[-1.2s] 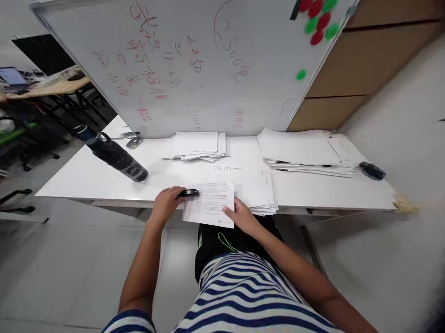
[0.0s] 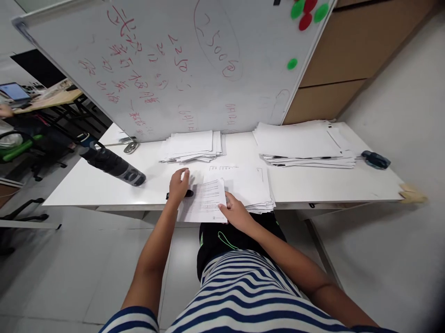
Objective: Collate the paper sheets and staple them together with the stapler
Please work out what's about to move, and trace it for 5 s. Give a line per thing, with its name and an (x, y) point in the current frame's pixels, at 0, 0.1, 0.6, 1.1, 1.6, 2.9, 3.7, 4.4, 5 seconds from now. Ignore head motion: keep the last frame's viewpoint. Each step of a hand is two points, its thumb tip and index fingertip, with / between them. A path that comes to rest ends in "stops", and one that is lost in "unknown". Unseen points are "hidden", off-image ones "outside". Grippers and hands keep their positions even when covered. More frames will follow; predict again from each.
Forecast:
paper sheets with printed text: (204, 201) (204, 200) (225, 194) (224, 198) (238, 187) stops
paper sheets with printed tables: (192, 144) (192, 144) (192, 144) (192, 144) (192, 144) (192, 142) (204, 133) (234, 166) (231, 174)
left hand: (188, 172)/(189, 171) (175, 174)/(182, 172) (178, 178)/(182, 180) (180, 178)/(182, 179) (178, 180)/(181, 181) (211, 149)/(209, 145) (206, 131)/(204, 133) (193, 186)/(190, 184) (202, 188)/(204, 182)
right hand: (219, 205)/(218, 192) (219, 204)/(216, 196) (246, 195)/(241, 194) (246, 197)/(240, 195) (272, 175)/(278, 170) (280, 176)/(282, 171) (281, 176)/(282, 171) (268, 184)/(266, 189) (264, 188)/(268, 195)

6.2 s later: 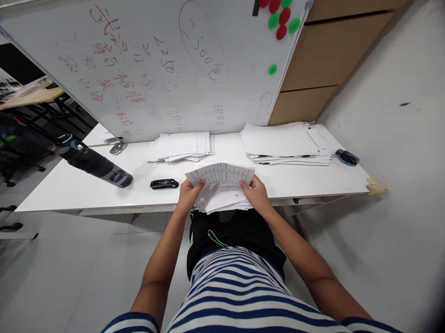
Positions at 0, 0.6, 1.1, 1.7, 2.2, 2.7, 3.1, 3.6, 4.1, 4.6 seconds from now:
black stapler: (164, 184) (164, 184) (164, 184) (166, 185) (168, 190) (169, 193) (167, 194) (166, 195) (168, 191) (168, 191)
paper sheets with printed tables: (220, 175) (222, 183) (222, 187) (229, 187) (209, 190) (189, 200) (187, 201) (188, 202) (198, 198) (207, 194)
left hand: (205, 180)/(202, 176) (204, 184)/(197, 175) (204, 188)/(197, 179) (171, 187)/(169, 179) (177, 193)/(174, 186) (176, 198)/(174, 190) (172, 174)/(174, 176) (182, 176)/(179, 175) (161, 182)/(168, 191) (162, 181)/(167, 189)
right hand: (242, 181)/(241, 177) (244, 186)/(243, 182) (244, 189)/(242, 185) (249, 188)/(247, 186) (229, 189)/(225, 184) (203, 201)/(201, 195) (199, 202)/(198, 195) (200, 205)/(198, 195) (213, 196)/(209, 198) (225, 192)/(221, 190)

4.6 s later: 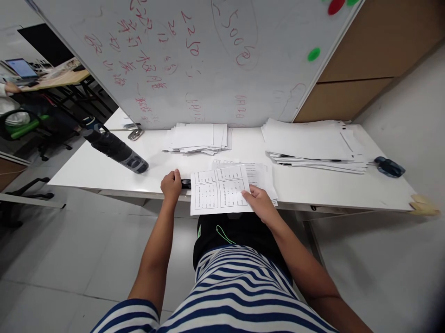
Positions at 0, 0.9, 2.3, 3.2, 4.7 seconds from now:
paper sheets with printed tables: (220, 190) (248, 174) (239, 181) stops
left hand: (176, 171)/(180, 180) (176, 171)/(179, 180) (203, 148)/(199, 147) (207, 139)/(202, 139) (204, 141)/(202, 139)
right hand: (241, 191)/(236, 187) (270, 179)/(266, 176) (281, 177)/(282, 173) stops

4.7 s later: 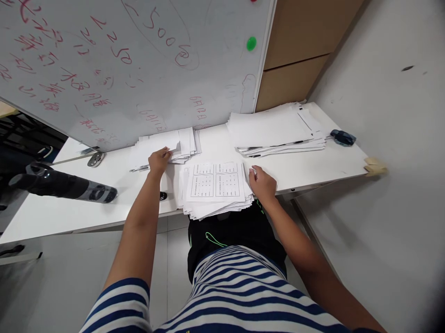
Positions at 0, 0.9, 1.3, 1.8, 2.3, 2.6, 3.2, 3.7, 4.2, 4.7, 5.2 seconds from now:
black stapler: (159, 196) (159, 196) (159, 196) (159, 196) (152, 198) (155, 198) (155, 206) (152, 206) (144, 203) stops
blank white paper sheets: (169, 144) (203, 178) (206, 176) (210, 185) (219, 187) (207, 193) (185, 210) (186, 211) (186, 212) (203, 197) (208, 184)
left hand: (171, 153)/(169, 151) (157, 194)/(175, 177) (176, 195)/(177, 185) (186, 198)/(184, 193) (158, 199)/(151, 188) (155, 202)/(150, 195) (160, 208)/(158, 199) (165, 179)/(164, 178) (144, 183)/(152, 180) (149, 190)/(155, 201) (145, 189)/(152, 195)
right hand: (252, 171)/(252, 167) (224, 188)/(222, 180) (228, 181)/(227, 174) (230, 187)/(229, 187) (234, 189)/(234, 185) (222, 195)/(222, 191) (193, 211)/(193, 204) (197, 211)/(197, 212) (198, 216)/(198, 216) (221, 197)/(219, 195) (222, 186)/(229, 173)

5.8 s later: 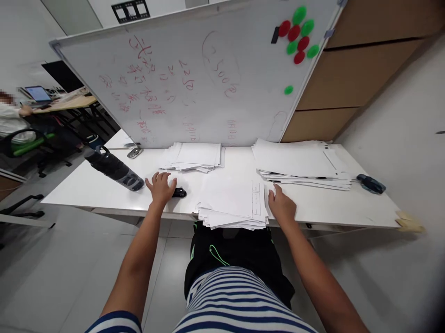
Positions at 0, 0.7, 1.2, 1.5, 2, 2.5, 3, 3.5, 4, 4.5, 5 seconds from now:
blank white paper sheets: (200, 154) (200, 151) (200, 152) (200, 148) (218, 183) (230, 188) (225, 195) (266, 188) (274, 192) (248, 193) (212, 203)
left hand: (174, 179)/(173, 175) (209, 164)/(209, 161) (205, 155)/(206, 157) (199, 147)/(199, 150) (178, 177)/(179, 183) (195, 198)/(191, 197) (208, 192)/(206, 187) (209, 191)/(200, 183) (215, 214)/(207, 202) (181, 198)/(173, 184) (175, 198)/(175, 191)
right hand: (272, 190)/(275, 184) (271, 189)/(276, 182) (271, 189)/(275, 182) (272, 189)/(275, 182) (248, 224)/(247, 197) (254, 200)/(254, 194) (240, 199)/(240, 193) (274, 201)/(275, 198) (276, 196)/(278, 191) (246, 203)/(244, 197) (224, 201)/(224, 196)

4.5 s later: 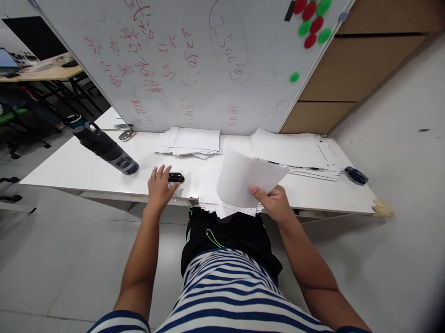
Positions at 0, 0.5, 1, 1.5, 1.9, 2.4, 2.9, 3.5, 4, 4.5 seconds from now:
blank white paper sheets: (249, 179) (212, 188) (203, 187) (199, 189) (199, 191) (206, 183) (214, 186) (220, 188) stops
left hand: (180, 182)/(172, 167) (174, 182)/(173, 175) (174, 183)/(174, 176) (180, 161)/(181, 162) (188, 166)/(185, 165) (167, 164)/(172, 168) (164, 167)/(170, 175) (166, 167)/(170, 175) (205, 146)/(197, 141) (207, 140)/(200, 140)
right hand: (249, 186)/(246, 181) (225, 185)/(224, 181) (213, 185)/(213, 180) (209, 188)/(211, 185) (211, 194)/(213, 194) (223, 180)/(224, 186) (234, 184)/(231, 188) (261, 177)/(263, 175) (269, 179)/(271, 171) (269, 177)/(270, 171)

